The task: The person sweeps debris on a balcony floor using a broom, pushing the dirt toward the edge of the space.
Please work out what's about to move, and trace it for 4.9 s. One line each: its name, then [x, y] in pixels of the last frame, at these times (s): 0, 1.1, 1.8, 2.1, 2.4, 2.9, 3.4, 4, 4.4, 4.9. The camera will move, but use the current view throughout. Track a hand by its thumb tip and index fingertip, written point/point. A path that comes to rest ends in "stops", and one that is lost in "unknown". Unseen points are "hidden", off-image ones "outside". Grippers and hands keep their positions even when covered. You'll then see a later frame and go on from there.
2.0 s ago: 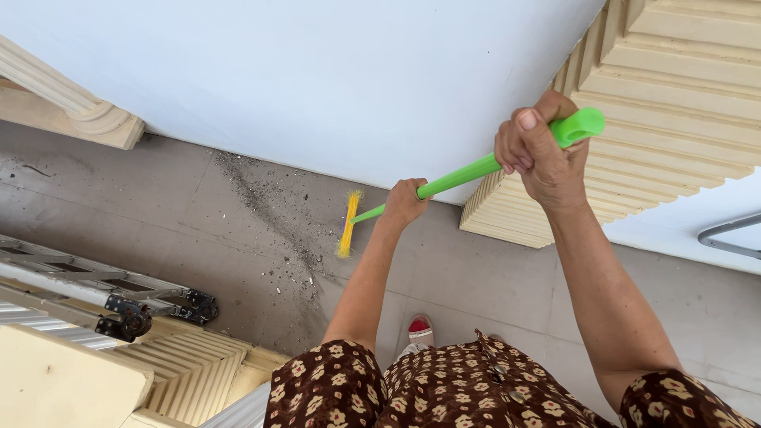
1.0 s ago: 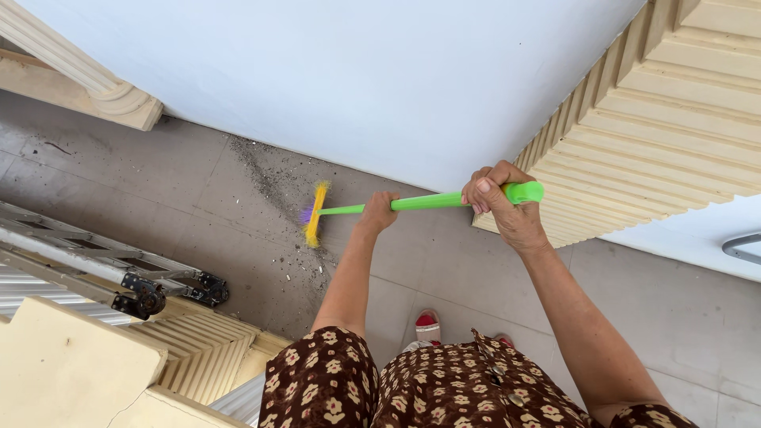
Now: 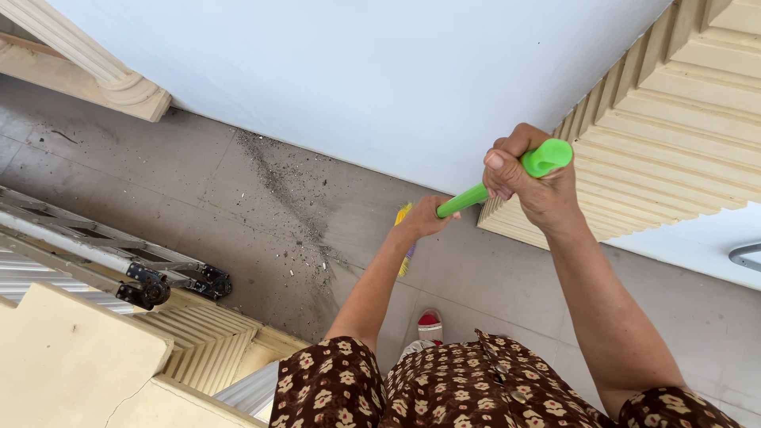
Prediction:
green-handled broom with yellow and purple bristles: [457, 204] [481, 218] [414, 207] [462, 190] [500, 194] [412, 184] [499, 181] [447, 183] [446, 196] [496, 227]
left hand: [456, 215]/[457, 215] [496, 229]/[488, 231] [396, 208]/[401, 205] [461, 202]/[445, 204] [510, 213]/[504, 214] [402, 189]/[401, 184] [501, 195]/[485, 196] [440, 192]/[443, 190] [434, 192]/[436, 191] [496, 231]/[501, 228]
right hand: [492, 152]/[511, 172] [507, 129]/[528, 170] [494, 193]/[501, 209] [611, 113]/[609, 151] [539, 82]/[558, 123] [476, 166]/[485, 181] [642, 62]/[646, 111] [498, 146]/[511, 166] [555, 173]/[556, 194] [544, 167]/[561, 194]

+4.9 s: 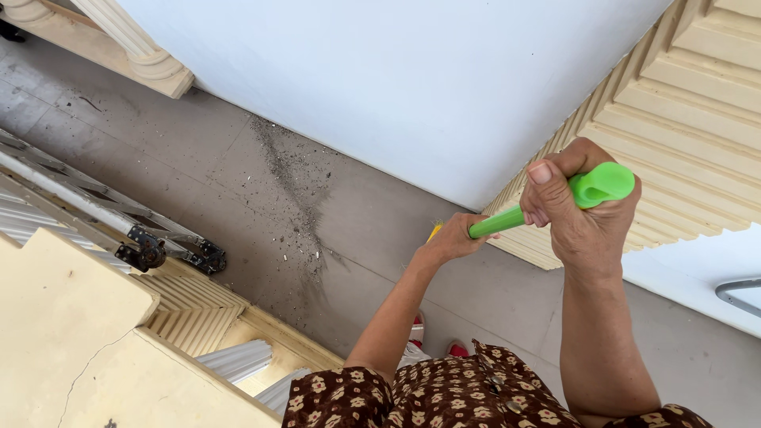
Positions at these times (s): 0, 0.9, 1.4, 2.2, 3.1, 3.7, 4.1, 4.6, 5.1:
green-handled broom with yellow and purple bristles: [489, 226] [474, 242] [446, 248] [369, 233] [391, 237] [420, 231] [395, 224] [368, 198] [417, 173]
left hand: [489, 234]/[495, 232] [487, 250]/[479, 246] [461, 256]/[461, 254] [363, 225]/[365, 221] [398, 239]/[396, 236] [428, 232]/[419, 229] [409, 239]/[408, 238] [358, 200]/[362, 195] [436, 193]/[432, 192]
right hand: [538, 162]/[552, 190] [523, 157]/[545, 197] [448, 192]/[469, 212] [409, 247]/[415, 256] [416, 206]/[432, 223] [504, 159]/[513, 194] [403, 168]/[422, 188] [430, 163]/[440, 181] [410, 69]/[434, 98]

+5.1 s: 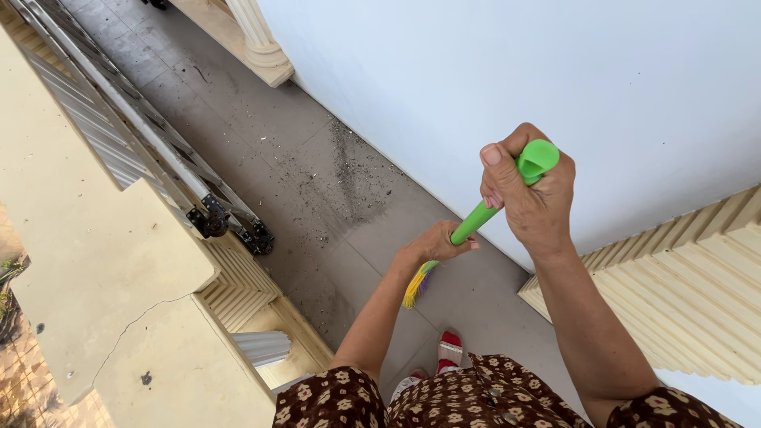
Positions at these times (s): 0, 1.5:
green-handled broom with yellow and purple bristles: [467, 227] [425, 171]
left hand: [477, 247]/[473, 243] [429, 193]/[428, 192]
right hand: [496, 141]/[512, 173] [455, 112]/[466, 135]

